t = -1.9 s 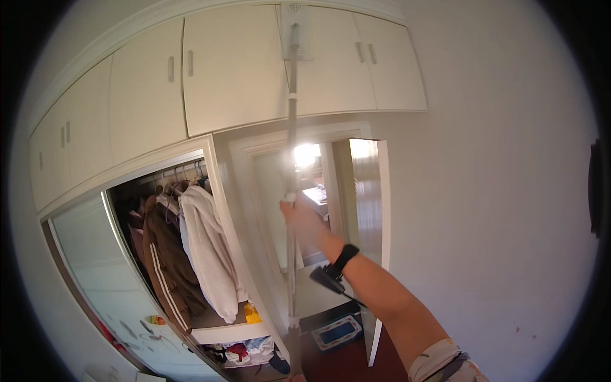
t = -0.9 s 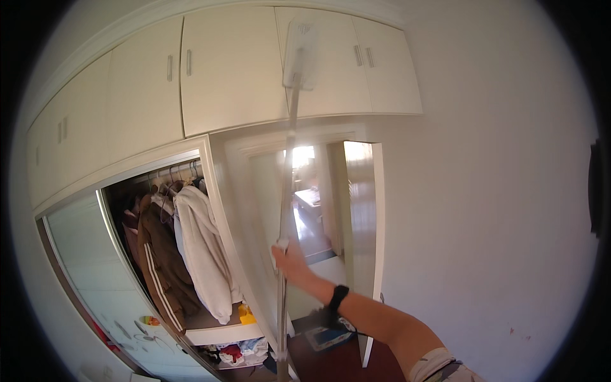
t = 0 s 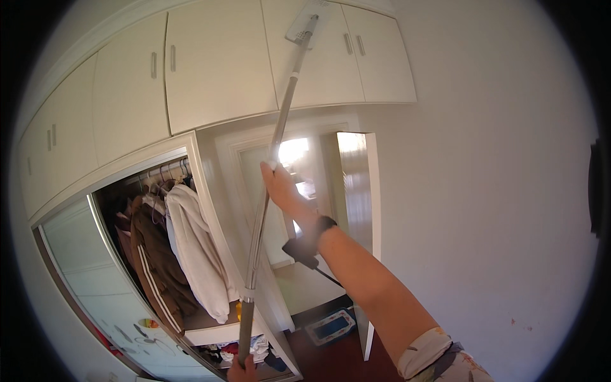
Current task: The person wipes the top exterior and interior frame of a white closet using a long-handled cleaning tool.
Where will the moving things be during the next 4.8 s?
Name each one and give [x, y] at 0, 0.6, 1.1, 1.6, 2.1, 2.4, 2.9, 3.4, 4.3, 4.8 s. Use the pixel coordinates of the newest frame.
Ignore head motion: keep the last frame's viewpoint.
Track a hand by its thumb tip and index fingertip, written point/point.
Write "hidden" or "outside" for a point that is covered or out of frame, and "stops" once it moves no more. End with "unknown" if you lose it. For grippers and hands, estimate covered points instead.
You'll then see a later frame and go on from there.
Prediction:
long-handled flat mop: [273, 159] [280, 145] [281, 134] [240, 141] [245, 182] [239, 130] [236, 142] [235, 175] [252, 139] [235, 135]
left hand: [250, 358]/[245, 360] [235, 372]/[243, 370] [238, 354]/[243, 356] [209, 369]/[213, 372] outside [205, 350]/[203, 346] [207, 361]/[199, 359] outside [217, 359]/[213, 361] [198, 359]/[191, 353]
right hand: [262, 168]/[270, 173] [275, 148]/[272, 163] [272, 133]/[272, 149] [230, 145]/[230, 160] [236, 194]/[239, 201] [236, 127]/[230, 145] [221, 151]/[224, 158] [220, 179]/[223, 190] [243, 141]/[247, 152] [229, 135]/[228, 150]

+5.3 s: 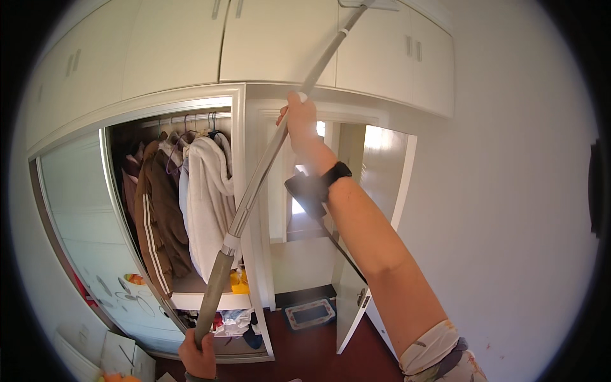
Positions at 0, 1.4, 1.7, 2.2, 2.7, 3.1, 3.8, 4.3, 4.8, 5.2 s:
long-handled flat mop: [305, 93] [367, 101] [400, 109] [413, 94] [428, 98] [421, 118] [439, 104] [428, 105] [426, 108] [423, 123]
left hand: [211, 338]/[203, 333] [246, 320]/[237, 319] [289, 324]/[292, 330] [303, 288]/[304, 303] [334, 275]/[331, 296] [336, 305]/[335, 317] [360, 279]/[357, 296] [343, 294]/[339, 306] [341, 297]/[346, 313] [355, 316]/[356, 331]
right hand: [290, 93]/[283, 109] [348, 99]/[347, 110] [378, 107]/[376, 114] [389, 86]/[382, 94] [406, 89]/[398, 95] [403, 113]/[397, 119] [415, 99]/[408, 104] [406, 99]/[400, 106] [406, 105]/[401, 110] [404, 120]/[398, 127]

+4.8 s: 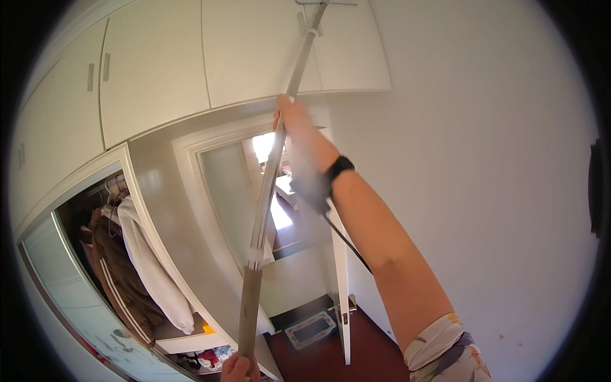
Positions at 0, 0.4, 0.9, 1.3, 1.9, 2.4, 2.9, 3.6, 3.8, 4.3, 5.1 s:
long-handled flat mop: [290, 95] [289, 119] [298, 119] [313, 92] [315, 155] [300, 219] [329, 221] [358, 184] [362, 157] [377, 151] [381, 205]
left hand: [239, 355]/[252, 370] [254, 376]/outside [264, 378]/outside [262, 348]/[267, 365] [248, 375]/outside outside outside [328, 381]/outside [339, 364]/[347, 377] [354, 348]/[367, 361] [344, 379]/outside
right hand: [279, 100]/[278, 109] [280, 122]/[278, 133] [289, 123]/[288, 134] [306, 95]/[310, 102] [309, 156]/[312, 161] [292, 219]/[295, 223] [320, 232]/[329, 232] [352, 192]/[360, 191] [354, 169]/[362, 163] [369, 160]/[373, 159] [375, 215]/[381, 212]

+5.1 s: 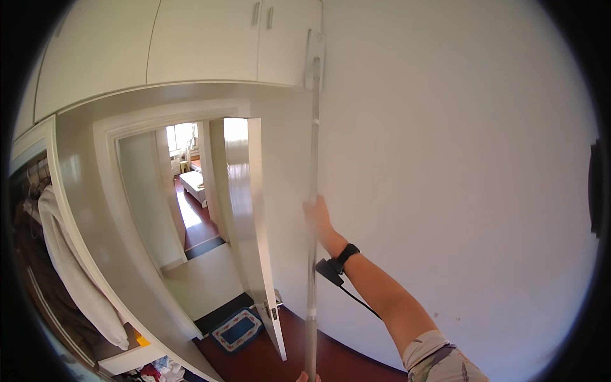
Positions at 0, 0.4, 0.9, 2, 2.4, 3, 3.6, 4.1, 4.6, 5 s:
long-handled flat mop: [313, 196] [309, 208] [314, 179] [288, 145] [296, 151] [257, 106] [148, 47] [157, 48] [90, 161] [109, 280]
left hand: [301, 371]/[317, 381] [299, 365]/[315, 375] [304, 364]/[320, 374] [277, 359]/[286, 376] [286, 370]/outside outside unknown
right hand: [306, 206]/[311, 203] [298, 217]/[306, 211] [303, 186]/[310, 183] [281, 149]/[280, 153] [287, 154]/[285, 159] [251, 108]/[239, 115] [149, 49]/[137, 67] [174, 49]/[164, 64] [79, 166]/[89, 174] [95, 297]/[102, 294]

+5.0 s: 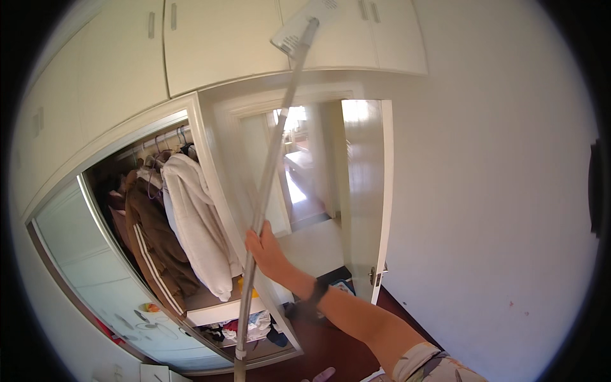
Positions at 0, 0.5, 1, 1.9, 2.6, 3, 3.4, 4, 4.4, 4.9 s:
long-handled flat mop: [257, 225] [263, 187] [290, 100] [340, 51] [240, 113] [212, 143] [278, 100] [362, 57] [370, 50] [363, 52]
left hand: outside [244, 381]/[236, 376] [246, 333]/[236, 332] [236, 278]/[225, 280] [241, 356]/[231, 355] [254, 371]/[246, 370] [258, 346]/[246, 346] [271, 287]/[259, 293] [268, 279]/[254, 283] [273, 282]/[260, 287]
right hand: [250, 234]/[255, 233] [253, 198]/[255, 198] [280, 102]/[287, 111] [326, 52]/[320, 66] [227, 122]/[235, 126] [203, 149]/[212, 149] [270, 106]/[275, 113] [343, 59]/[339, 70] [347, 52]/[341, 61] [345, 52]/[338, 64]

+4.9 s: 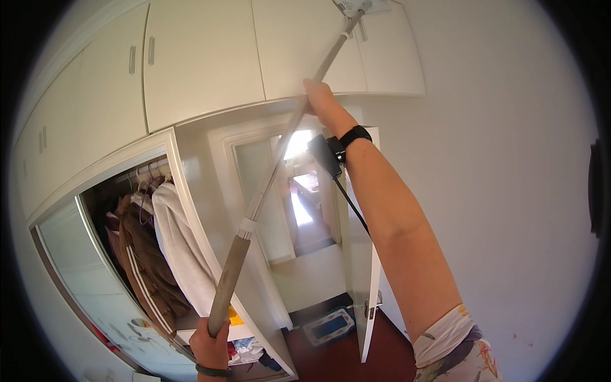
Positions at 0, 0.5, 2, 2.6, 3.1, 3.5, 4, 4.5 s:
long-handled flat mop: [316, 79] [277, 127] [246, 288] [269, 287] [289, 236] [273, 220] [238, 271] [241, 277]
left hand: [226, 323]/[214, 326] [236, 360]/[227, 358] outside outside outside outside outside outside
right hand: [306, 80]/[302, 94] [266, 130]/[269, 137] [228, 301]/[235, 296] [256, 301]/[261, 294] [279, 247]/[288, 244] [262, 234]/[266, 231] [220, 283]/[224, 277] [220, 296]/[225, 288]

